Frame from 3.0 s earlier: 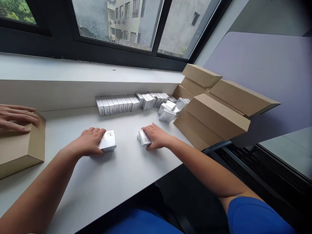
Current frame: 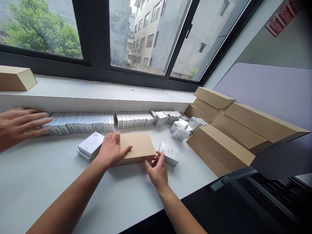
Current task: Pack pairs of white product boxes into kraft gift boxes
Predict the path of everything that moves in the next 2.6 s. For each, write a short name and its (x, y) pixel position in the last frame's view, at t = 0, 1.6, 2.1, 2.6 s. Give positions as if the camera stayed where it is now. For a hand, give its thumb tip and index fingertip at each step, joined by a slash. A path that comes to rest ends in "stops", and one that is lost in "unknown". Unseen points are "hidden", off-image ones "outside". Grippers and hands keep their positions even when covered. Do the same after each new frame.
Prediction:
kraft gift box: (132, 148) (139, 187) (125, 196) (138, 182)
left hand: (131, 146)/(120, 133) (131, 151)/(122, 153) (108, 156)/(115, 145) (121, 166)/(130, 139)
right hand: (145, 159)/(156, 153) (154, 171)/(150, 154) (166, 158)/(170, 144) unknown

